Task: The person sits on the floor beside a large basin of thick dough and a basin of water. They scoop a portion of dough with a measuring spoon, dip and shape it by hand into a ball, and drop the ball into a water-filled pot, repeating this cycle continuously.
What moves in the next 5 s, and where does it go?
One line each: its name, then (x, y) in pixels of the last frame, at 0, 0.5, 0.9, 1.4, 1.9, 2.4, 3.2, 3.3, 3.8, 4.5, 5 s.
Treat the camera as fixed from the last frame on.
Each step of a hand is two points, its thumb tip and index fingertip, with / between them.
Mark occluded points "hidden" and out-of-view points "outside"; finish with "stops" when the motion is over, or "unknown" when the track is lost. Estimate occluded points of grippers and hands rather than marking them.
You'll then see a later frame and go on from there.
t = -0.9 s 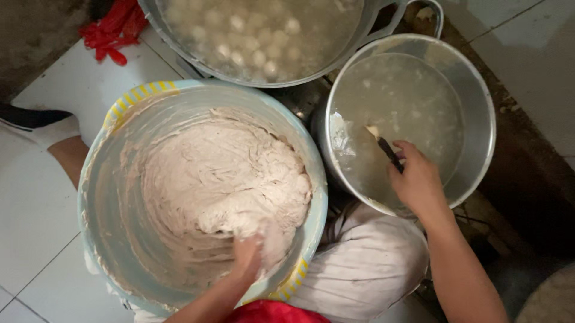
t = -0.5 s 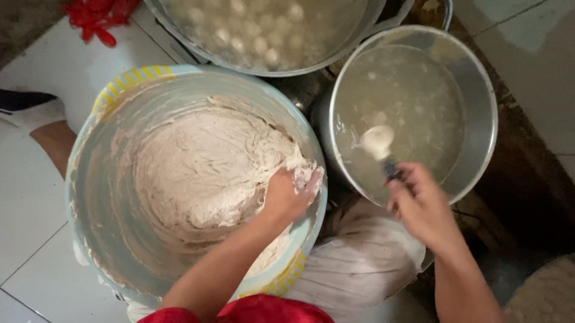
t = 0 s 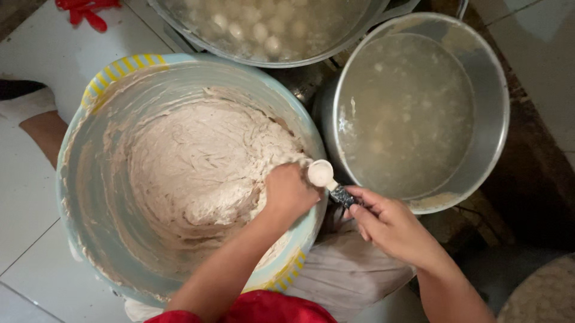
white measuring spoon with black handle: (334, 188) (374, 166) (334, 193) (373, 170) (328, 190) (371, 126) (347, 173) (363, 159) (338, 188) (389, 148) (331, 194)
small dough ball: hidden hidden hidden hidden hidden hidden hidden hidden (313, 179) (359, 131) hidden
left hand: (317, 189)/(307, 177) (316, 171)/(308, 179) (320, 187)/(308, 182) (317, 180)/(313, 186) (275, 190)/(255, 185) (304, 176)/(290, 171) (312, 176)/(297, 172) (313, 172)/(294, 173) (323, 183)/(320, 180) (314, 175)/(306, 179) (319, 184)/(312, 178)
right hand: (354, 210)/(342, 192) (384, 189)/(380, 170) (355, 214)/(343, 194) (380, 194)/(376, 171) (347, 212)/(335, 191) (377, 149)/(383, 124) (364, 201)/(357, 173) (373, 184)/(371, 153) (355, 213)/(349, 184) (391, 173)/(392, 147) (342, 215)/(331, 193)

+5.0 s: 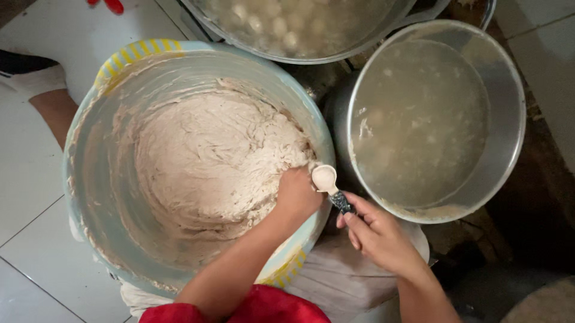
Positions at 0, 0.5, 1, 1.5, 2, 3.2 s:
white measuring spoon with black handle: (336, 195) (381, 133) (352, 180) (390, 179) (349, 202) (330, 211)
small dough ball: hidden hidden (318, 177) (373, 160) hidden hidden
left hand: (324, 184)/(317, 178) (317, 175)/(303, 173) (335, 179)/(329, 176) (322, 174)/(297, 179) (335, 190)/(332, 187) (317, 200)/(315, 195)
right hand: (346, 217)/(336, 194) (383, 152)/(391, 128) (365, 205)/(363, 184) (398, 202)/(400, 175) (359, 225)/(360, 196) (340, 238)/(334, 210)

